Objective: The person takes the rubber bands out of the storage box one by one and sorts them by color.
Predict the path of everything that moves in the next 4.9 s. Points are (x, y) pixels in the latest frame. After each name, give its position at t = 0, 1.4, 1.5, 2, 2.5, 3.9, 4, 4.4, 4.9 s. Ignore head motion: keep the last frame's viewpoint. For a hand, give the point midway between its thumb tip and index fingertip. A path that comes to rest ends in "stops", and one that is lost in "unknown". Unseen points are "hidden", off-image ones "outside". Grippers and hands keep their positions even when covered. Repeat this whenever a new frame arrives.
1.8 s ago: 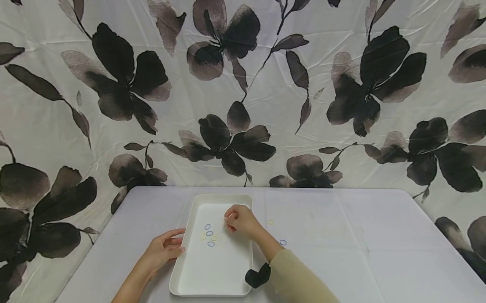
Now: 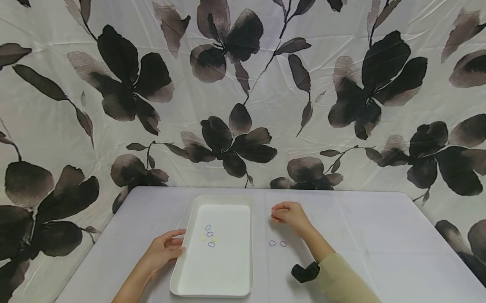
yellow rubber band: (271, 219) (278, 225) stops
right hand: (265, 210) (269, 221) (269, 221) (272, 220) (269, 215) (231, 214) (229, 216) (219, 224) (210, 229)

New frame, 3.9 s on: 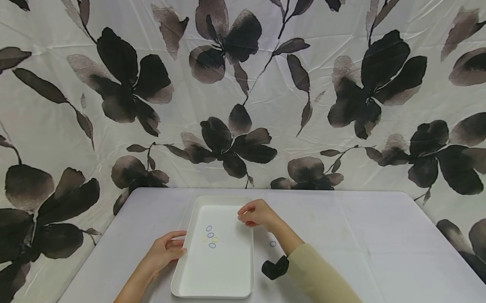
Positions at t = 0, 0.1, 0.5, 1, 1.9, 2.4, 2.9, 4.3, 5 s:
yellow rubber band: (215, 239) (215, 239) (215, 239) (215, 239) (215, 240) (214, 239) (215, 238) (226, 226) (244, 221)
right hand: (232, 215) (229, 217) (219, 224) (211, 230) (210, 238) (211, 239) (212, 237) (221, 224) (237, 217)

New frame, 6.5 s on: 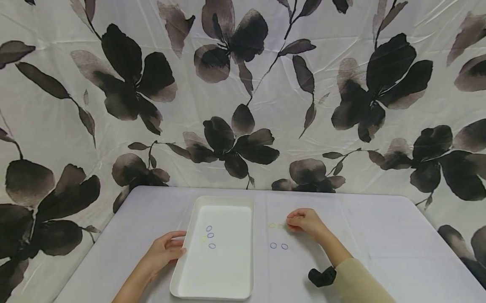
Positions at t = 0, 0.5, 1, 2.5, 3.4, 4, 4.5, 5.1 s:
right hand: (279, 219) (281, 223) (281, 224) (272, 212) (246, 210) (230, 216) (222, 221) (213, 226)

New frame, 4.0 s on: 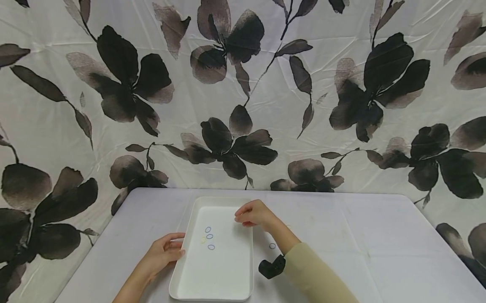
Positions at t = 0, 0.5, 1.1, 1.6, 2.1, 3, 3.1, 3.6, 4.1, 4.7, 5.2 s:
blue rubber band: (210, 237) (210, 237) (210, 237) (210, 237) (210, 236) (210, 237) (211, 237) (213, 232) (221, 227) (235, 222) (248, 221)
right hand: (229, 217) (220, 222) (211, 227) (206, 232) (204, 235) (208, 236) (208, 235) (211, 232) (217, 227) (229, 222) (241, 219)

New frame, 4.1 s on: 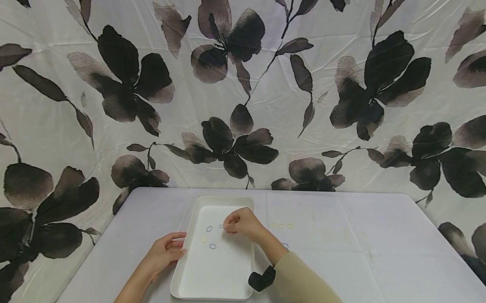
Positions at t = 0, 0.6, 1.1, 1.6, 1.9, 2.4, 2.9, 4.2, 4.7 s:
blue rubber band: (222, 226) (236, 221) (249, 220) (262, 220) (269, 221) (280, 226) (287, 235) (293, 245) (295, 245)
right hand: (218, 226) (230, 221) (242, 219) (255, 218) (262, 220) (272, 224) (280, 233) (284, 242) (283, 228)

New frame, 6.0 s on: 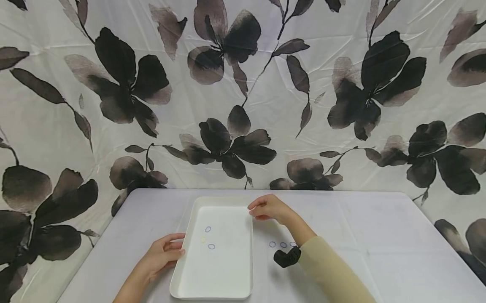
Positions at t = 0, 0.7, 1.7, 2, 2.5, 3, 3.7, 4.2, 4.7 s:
blue rubber band: (208, 229) (208, 229) (208, 229) (208, 229) (208, 231) (209, 232) (210, 230) (217, 223) (228, 219)
right hand: (243, 210) (222, 219) (204, 225) (202, 227) (204, 230) (205, 232) (205, 230) (211, 221) (222, 215)

